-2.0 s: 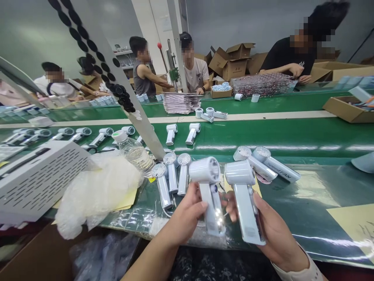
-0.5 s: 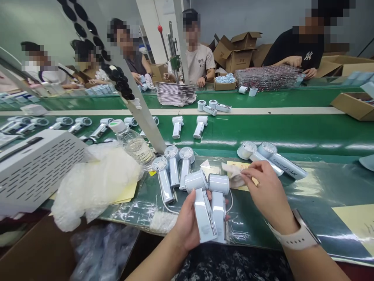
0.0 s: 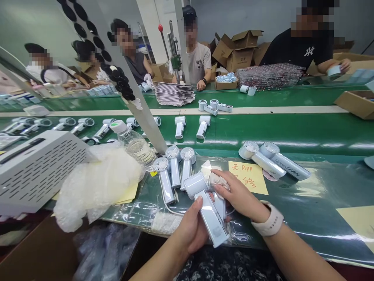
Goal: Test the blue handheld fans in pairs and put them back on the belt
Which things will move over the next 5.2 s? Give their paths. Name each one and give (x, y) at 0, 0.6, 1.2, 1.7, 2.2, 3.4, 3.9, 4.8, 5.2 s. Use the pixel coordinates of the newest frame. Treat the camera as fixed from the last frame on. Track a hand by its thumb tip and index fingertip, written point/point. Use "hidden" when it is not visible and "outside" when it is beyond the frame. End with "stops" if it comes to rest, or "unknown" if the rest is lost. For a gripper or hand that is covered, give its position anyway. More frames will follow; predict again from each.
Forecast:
small whitish wiping cloth: (219, 182) (222, 173) (231, 187) (224, 189) (218, 185) (256, 155) (221, 181) (219, 175) (235, 172)
right hand: (215, 185)/(211, 171) (218, 169)/(220, 181) (242, 174)/(233, 170) (217, 181)/(212, 175) (213, 178)/(209, 176) (255, 151)/(245, 142) (215, 184)/(212, 171) (215, 174)/(211, 179) (236, 161)/(229, 152)

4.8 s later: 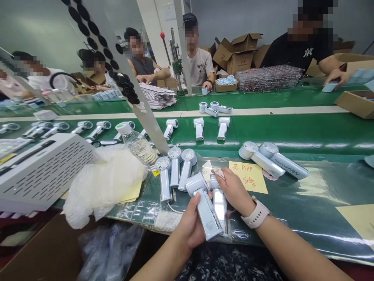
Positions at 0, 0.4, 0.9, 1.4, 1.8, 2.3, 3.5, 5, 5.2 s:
light blue handheld fan: (205, 205) (204, 204) (218, 201) (223, 184) (230, 187) (230, 193) (165, 200) hidden hidden
light blue handheld fan: (219, 201) (219, 199) (236, 177) (267, 193) (262, 194) (262, 196) outside hidden hidden
small whitish wiping cloth: (219, 173) (234, 171) (241, 158) stops
light blue handheld fan: (186, 168) (186, 168) (186, 168) (186, 168) (186, 168) (186, 168) (186, 168) (188, 160) (183, 157)
light blue handheld fan: (223, 128) (223, 128) (223, 128) (223, 128) (223, 128) (223, 128) (223, 128) (245, 120) (231, 107)
left hand: (201, 192)/(212, 198) (202, 192)/(211, 198) (225, 215)/(227, 198) (219, 183)/(228, 178) (232, 193)/(230, 177) (234, 193)/(229, 177) (206, 213)/(199, 182) (185, 169)/(182, 170) (187, 165)/(184, 159)
right hand: (215, 173)/(211, 178) (235, 160)/(229, 152) (235, 185)/(222, 179) (274, 179)/(252, 189) (272, 174)/(258, 161) (265, 178)/(250, 171) (309, 206)/(299, 166) (232, 125)/(233, 122) (230, 121)/(226, 120)

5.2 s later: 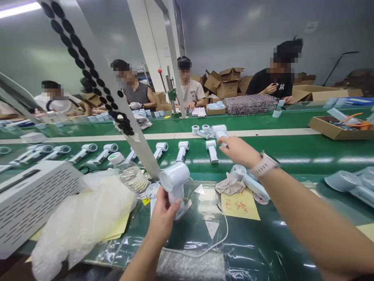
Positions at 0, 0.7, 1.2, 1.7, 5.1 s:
light blue handheld fan: (175, 187) (163, 204) (171, 211) (170, 217) hidden
light blue handheld fan: (220, 136) (179, 191) (187, 191) (188, 198) (225, 133)
light blue handheld fan: (212, 151) (212, 151) (212, 151) (212, 151) (189, 192)
white charging cable: (209, 249) outside outside outside hidden
left hand: (179, 195)/(177, 187) (136, 213)/(171, 201) (145, 226)/(181, 212) (141, 234)/(180, 222) unknown
right hand: (220, 149)/(217, 147) (196, 258)/(195, 255) (196, 247)/(202, 268) (205, 240)/(208, 266) (195, 212)/(181, 179)

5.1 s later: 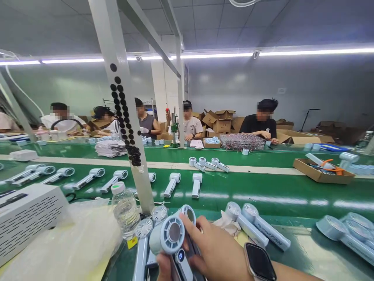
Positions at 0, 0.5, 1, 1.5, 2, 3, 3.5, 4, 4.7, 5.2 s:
light blue handheld fan: hidden (187, 274) (183, 276) (152, 268) (157, 279) (154, 261) (185, 257) outside (198, 276) (198, 274)
light blue handheld fan: (189, 230) (202, 270) (199, 267) (172, 251) (180, 259) (171, 248) (235, 251) (236, 274) (236, 278) (239, 278)

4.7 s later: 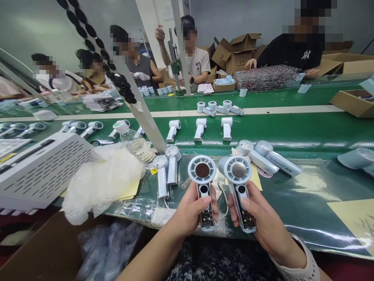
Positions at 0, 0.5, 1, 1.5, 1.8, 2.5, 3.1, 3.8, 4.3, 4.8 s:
light blue handheld fan: (203, 189) (204, 188) (211, 193) (211, 199) (212, 199) (220, 198) (219, 200) (218, 237) (90, 229) (136, 179)
light blue handheld fan: (240, 190) (242, 191) (240, 196) (245, 198) (247, 201) (247, 199) (245, 201) (263, 238) (292, 218) (324, 196)
left hand: (213, 198)/(212, 191) (213, 198)/(213, 188) (205, 186)/(209, 183) (221, 207)/(220, 190) (211, 193)/(221, 194) (222, 197)/(215, 188) (218, 199)/(213, 188) (215, 231)/(236, 221) (133, 221)/(156, 227) (172, 179)/(171, 162)
right hand: (239, 194)/(232, 187) (241, 194)/(232, 184) (248, 186)/(228, 188) (250, 183)/(238, 195) (251, 184)/(239, 194) (246, 183)/(238, 174) (245, 186)/(237, 177) (262, 239)/(253, 222) unknown

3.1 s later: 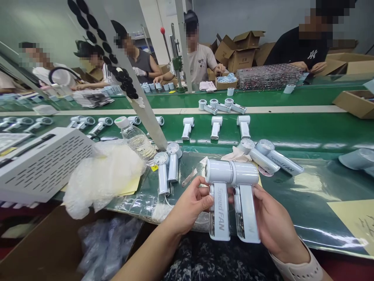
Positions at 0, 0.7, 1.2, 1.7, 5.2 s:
light blue handheld fan: (219, 197) (218, 232) (92, 222) (138, 174) hidden
light blue handheld fan: (245, 198) (264, 234) (293, 215) (325, 194) hidden
light blue handheld fan: (244, 126) (244, 126) (244, 126) (244, 126) (189, 161)
light blue handheld fan: (216, 126) (216, 126) (216, 126) (216, 126) (207, 133)
left hand: (219, 196)/(213, 185) (216, 227)/(237, 217) (136, 215)/(158, 221) (174, 174)/(172, 158) (178, 174)/(192, 167)
right hand: (246, 184)/(237, 175) (263, 235)/(254, 219) unknown

